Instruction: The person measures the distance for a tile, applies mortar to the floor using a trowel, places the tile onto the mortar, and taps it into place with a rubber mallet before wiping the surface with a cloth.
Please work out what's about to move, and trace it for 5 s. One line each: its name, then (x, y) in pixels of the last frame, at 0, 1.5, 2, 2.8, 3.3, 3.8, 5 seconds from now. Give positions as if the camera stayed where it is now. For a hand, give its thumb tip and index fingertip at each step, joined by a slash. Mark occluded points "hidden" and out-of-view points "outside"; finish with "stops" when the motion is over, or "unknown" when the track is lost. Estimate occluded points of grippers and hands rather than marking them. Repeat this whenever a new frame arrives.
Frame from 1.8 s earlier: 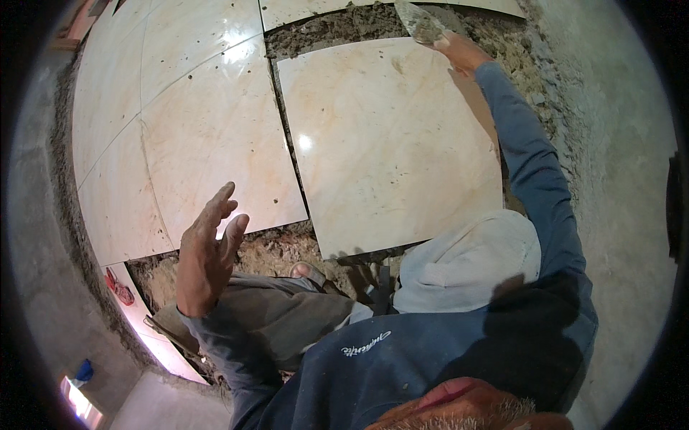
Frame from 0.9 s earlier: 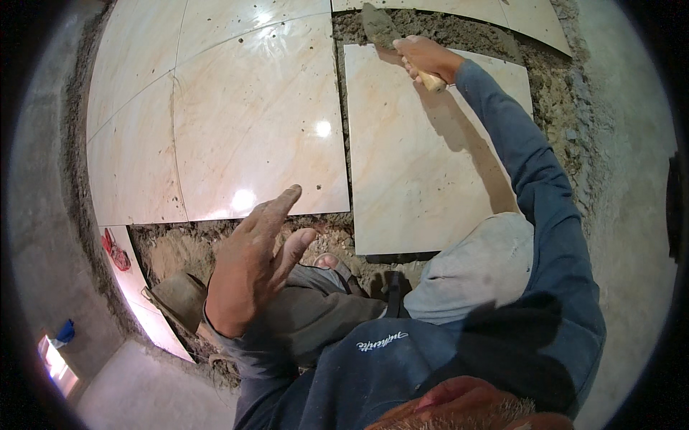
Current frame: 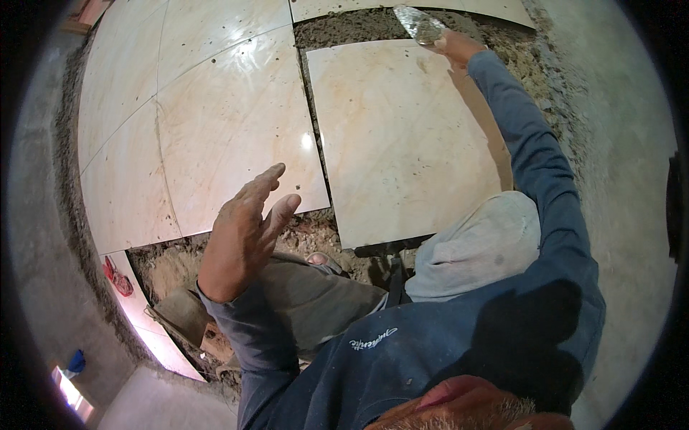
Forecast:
steel trowel with wooden handle: (426, 30) (434, 30) (525, 70) (544, 325) (570, 292) stops
large cream marble-patterned tile: (409, 138) (409, 138) (409, 138) (409, 138) (407, 133) (408, 120) (401, 80)
left hand: (294, 197)/(278, 169) (316, 197)/(293, 173) (285, 207)/(268, 182) (298, 189)/(279, 169) (321, 203)/(310, 216) (332, 202)/(325, 218) (311, 152)/(320, 166)
right hand: (433, 42)/(440, 36) (435, 33)/(434, 22) (518, 73)/(528, 71) (560, 315)/(565, 314) (498, 172)/(499, 175) (507, 169)/(507, 174) (508, 116)/(502, 122)

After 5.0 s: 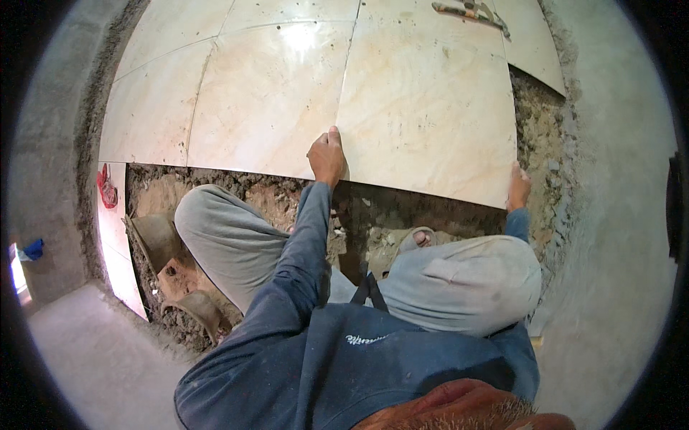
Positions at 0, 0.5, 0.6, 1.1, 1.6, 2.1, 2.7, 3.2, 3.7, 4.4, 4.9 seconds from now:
large cream marble-patterned tile: (431, 105) (429, 109) (434, 106) (429, 118) (422, 122) stops
rubber mallet with wooden handle: (517, 291) (517, 291) (517, 291) (517, 291) (517, 291) (517, 291) (517, 291) (521, 251) (521, 199) (481, 51) (440, 34)
left hand: (332, 132)/(334, 149) (336, 133)/(335, 148) (339, 134)/(332, 148) (327, 128)/(321, 113) (409, 127)/(387, 96) (403, 126)/(385, 87) (378, 105)/(364, 83) (398, 113)/(387, 98) (402, 104)/(392, 56) (401, 102)/(387, 55) (401, 101)/(386, 56)
right hand: (515, 165)/(508, 170) (514, 161)/(508, 167) (516, 160)/(510, 166) (507, 161)/(510, 171) (500, 83)/(508, 68) (448, 73)/(460, 65) (490, 321)/(500, 310) (493, 309)/(496, 305) (519, 231)/(517, 227) (469, 78)/(477, 86) (447, 63)/(456, 70)

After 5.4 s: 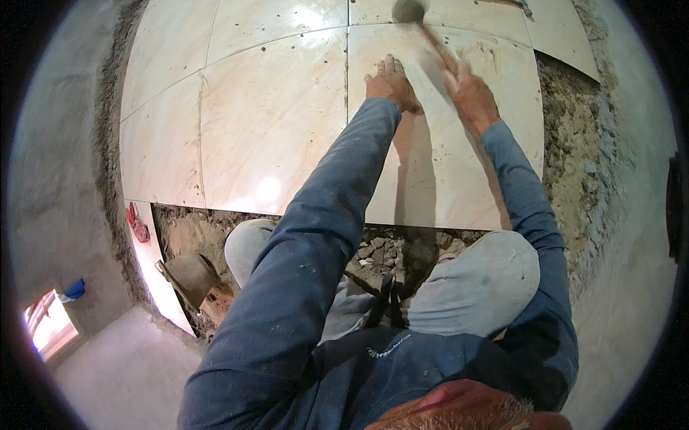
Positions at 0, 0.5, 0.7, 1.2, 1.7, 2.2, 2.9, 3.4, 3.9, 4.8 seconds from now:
rubber mallet with wooden handle: (428, 37) (463, 31) (534, 42) (525, 86) (436, 21) (399, 35) (428, 114) (443, 173) (491, 187) (556, 80)
left hand: (417, 115)/(391, 60) (414, 115)/(389, 61) (413, 113)/(389, 59) (409, 112)/(388, 60) (408, 111)/(384, 58) (411, 112)/(387, 59) (404, 93)/(384, 49) (357, 153)/(365, 92) (377, 149)/(371, 106) (431, 47)/(414, 22)
right hand: (443, 66)/(458, 67) (475, 66)/(483, 79) (507, 78)/(518, 82) (521, 106)/(531, 114) (446, 68)/(460, 69) (422, 55)/(436, 54) (507, 97)/(513, 103) (461, 206)/(472, 200) (482, 219)/(493, 215) (526, 121)/(524, 123)

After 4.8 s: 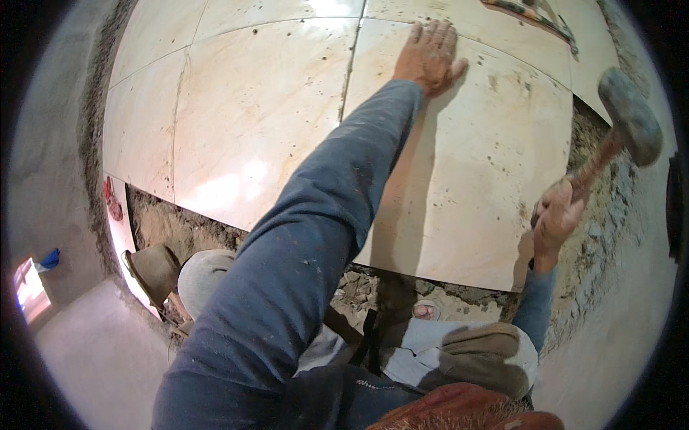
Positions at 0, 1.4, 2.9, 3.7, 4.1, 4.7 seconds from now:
rubber mallet with wooden handle: (605, 153) (542, 100) (437, 37) (534, 127) (551, 89) (541, 203)
left hand: (465, 62)/(451, 27) (280, 54)/(262, 47) (268, 81)/(242, 73) (454, 162)/(431, 94) (434, 156)/(414, 91) (434, 151)/(416, 87)
right hand: (555, 184)/(551, 182) (519, 135)/(522, 140) (474, 86)/(492, 72) (542, 170)/(554, 176) (530, 141)/(540, 143) (528, 244)/(536, 246)

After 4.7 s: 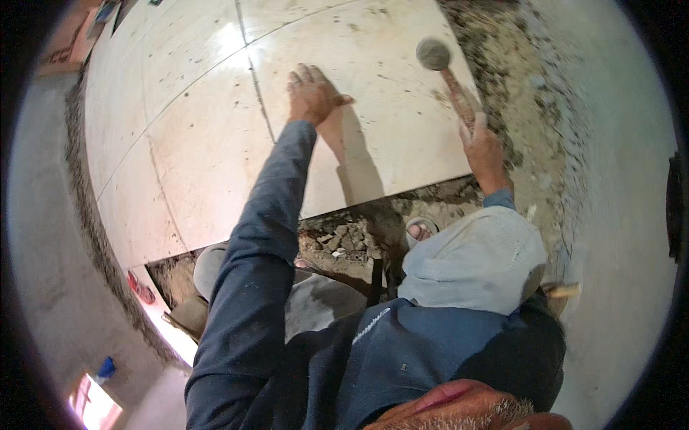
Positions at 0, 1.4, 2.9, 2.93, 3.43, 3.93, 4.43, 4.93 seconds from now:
rubber mallet with wooden handle: (450, 82) (492, 24) (549, 104) (546, 104) (539, 106) (539, 86) (499, 8) (490, 62)
left hand: (351, 100)/(312, 65) (447, 121)/(425, 73) (435, 62)/(418, 32) (436, 54)/(418, 25) (424, 7)/outside (389, 49)/(364, 3) (389, 46)/(364, 2) (395, 44)/(370, 1)
right hand: (462, 119)/(475, 118) (502, 67)/(507, 73) (541, 128)/(553, 130) (541, 130)/(553, 133) (534, 133)/(547, 137) (537, 115)/(544, 117) (500, 41)/(505, 47) (495, 82)/(499, 81)

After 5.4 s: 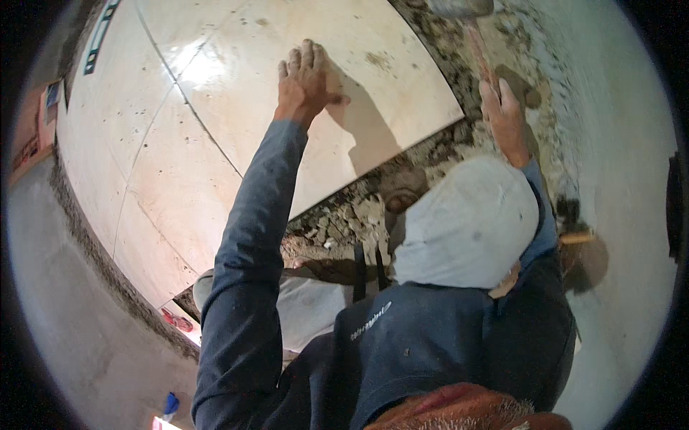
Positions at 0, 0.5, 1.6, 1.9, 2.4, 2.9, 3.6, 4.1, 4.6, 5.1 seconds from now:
rubber mallet with wooden handle: (477, 45) (452, 29) (434, 64) (399, 67) outside outside (349, 49) (382, 47) (399, 62) (383, 14)
left hand: (345, 98)/(317, 46) (345, 101)/(317, 47) (325, 137)/(297, 121) (331, 144)/(304, 126) (254, 68)/(202, 49) (255, 71)/(202, 47) (250, 71)/(202, 52) (296, 22)/(276, 4) outside (270, 2)/outside
right hand: (484, 84)/(486, 91) (470, 82)/(477, 80) (439, 130)/(453, 115) (422, 111)/(435, 100) (343, 29)/(346, 18) outside (382, 64)/(396, 53) (390, 94)/(398, 103) (392, 110)/(398, 111) (395, 63)/(401, 68)

